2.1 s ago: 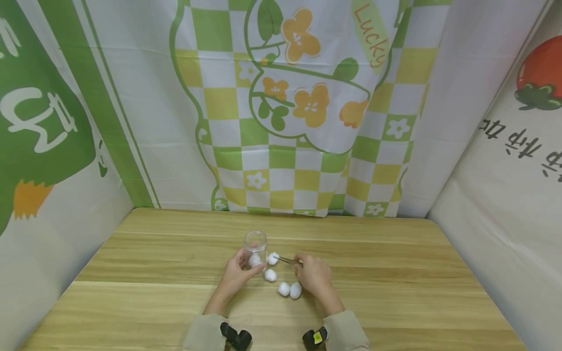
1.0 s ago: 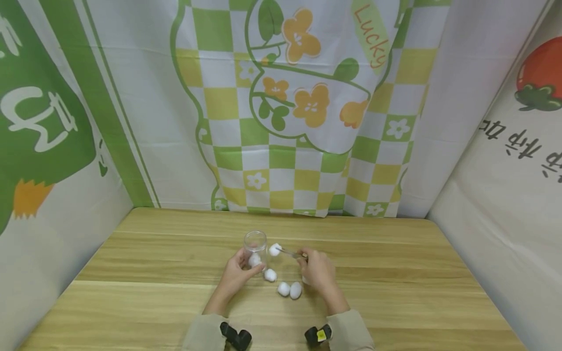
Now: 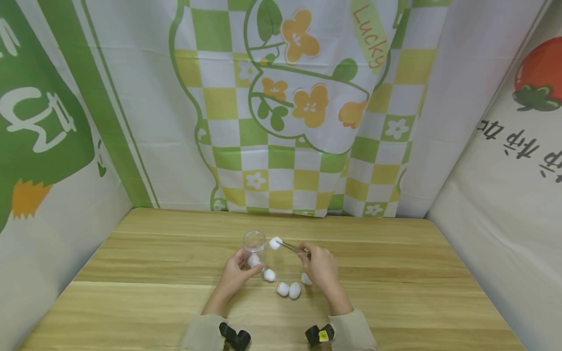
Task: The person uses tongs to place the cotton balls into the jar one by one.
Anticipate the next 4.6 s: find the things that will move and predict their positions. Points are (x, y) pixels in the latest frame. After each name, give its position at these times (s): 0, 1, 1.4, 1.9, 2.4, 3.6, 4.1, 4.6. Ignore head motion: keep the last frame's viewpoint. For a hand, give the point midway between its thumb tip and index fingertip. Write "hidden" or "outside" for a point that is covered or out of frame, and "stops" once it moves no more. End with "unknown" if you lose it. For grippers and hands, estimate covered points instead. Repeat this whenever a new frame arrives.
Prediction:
metal tongs: (292, 248) (293, 243) (293, 241) (291, 240) (288, 240) (278, 245) stops
white cotton ball: (275, 243) (275, 237) (274, 235) (273, 234) (269, 233) (257, 237) (256, 257) (256, 259)
right hand: (291, 250) (292, 246) (293, 244) (291, 243) (287, 244) (275, 247) stops

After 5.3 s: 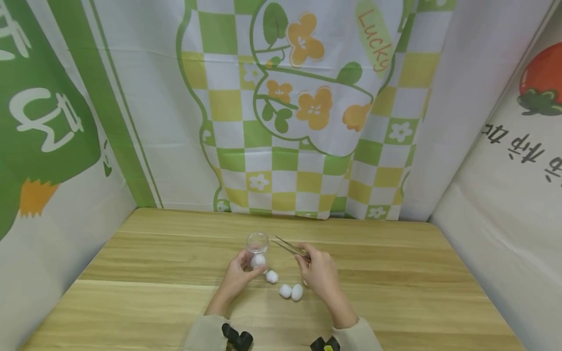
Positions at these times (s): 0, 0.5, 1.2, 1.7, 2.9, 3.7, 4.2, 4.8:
metal tongs: (290, 247) (293, 252) (292, 261) (291, 266) (289, 276) stops
right hand: (289, 250) (292, 255) (292, 263) (291, 268) (289, 277) stops

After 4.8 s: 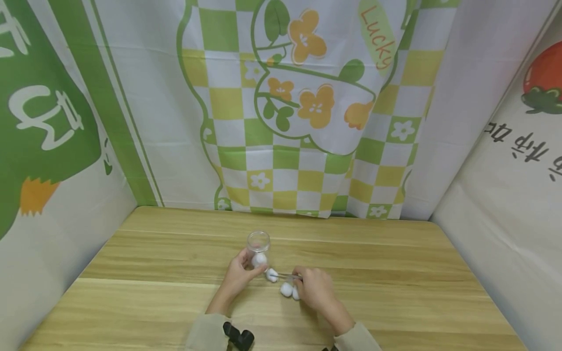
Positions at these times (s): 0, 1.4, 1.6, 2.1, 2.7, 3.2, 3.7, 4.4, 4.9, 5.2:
metal tongs: (287, 276) (291, 264) (291, 262) (291, 257) (290, 250) (291, 247) (293, 245) (291, 241) (287, 243) (285, 245)
white cotton ball: (272, 275) (276, 261) (276, 258) (276, 252) (275, 244) (276, 241) (277, 237) (275, 234) (271, 235) (269, 237)
right hand: (286, 277) (289, 265) (290, 263) (290, 257) (289, 252) (290, 249) (292, 247) (291, 245) (288, 247) (285, 248)

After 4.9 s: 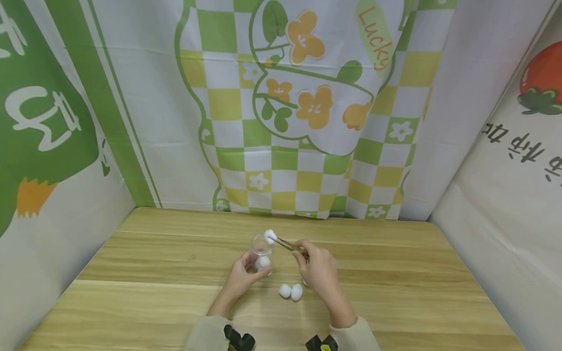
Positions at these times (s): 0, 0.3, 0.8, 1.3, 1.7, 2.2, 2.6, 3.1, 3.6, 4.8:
metal tongs: (285, 244) (283, 246) (281, 248) (281, 248) (283, 247) (285, 248) (291, 247) (300, 248) (301, 251) (309, 257)
white cotton ball: (270, 236) (267, 238) (265, 241) (265, 241) (264, 259) stops
right hand: (286, 248) (283, 249) (281, 250) (282, 252) (285, 251) (285, 251) (291, 250) (297, 252) (300, 254) (310, 260)

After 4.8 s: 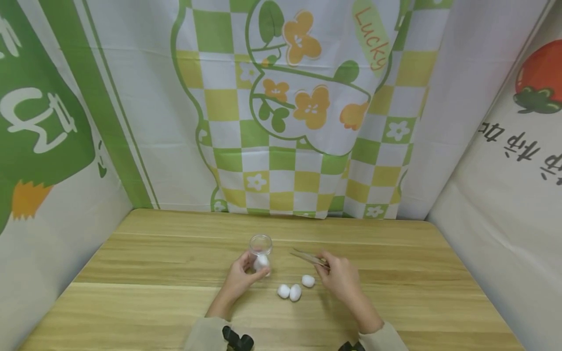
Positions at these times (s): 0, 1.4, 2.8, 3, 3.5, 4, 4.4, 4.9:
metal tongs: (307, 257) (317, 268) (323, 277) (324, 278) stops
right hand: (308, 260) (315, 270) (320, 279) (321, 279) (323, 279) (322, 281) stops

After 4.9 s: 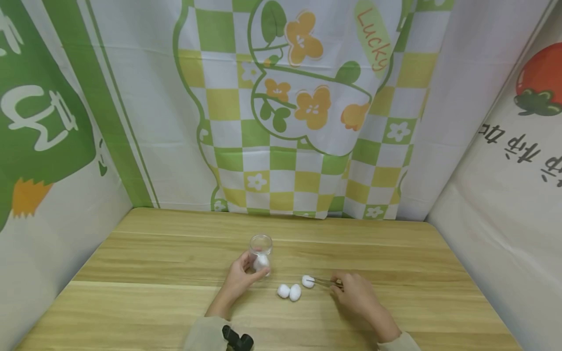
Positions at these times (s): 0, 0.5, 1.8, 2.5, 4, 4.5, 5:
metal tongs: (324, 282) (323, 283) (322, 275) (317, 268) (310, 259) (306, 255) (303, 254)
white cotton ball: (307, 281) (307, 282) (306, 273) (301, 265) (294, 255) (290, 251) (286, 249)
right hand: (322, 283) (321, 284) (321, 277) (317, 270) (309, 262) (306, 258) (303, 257)

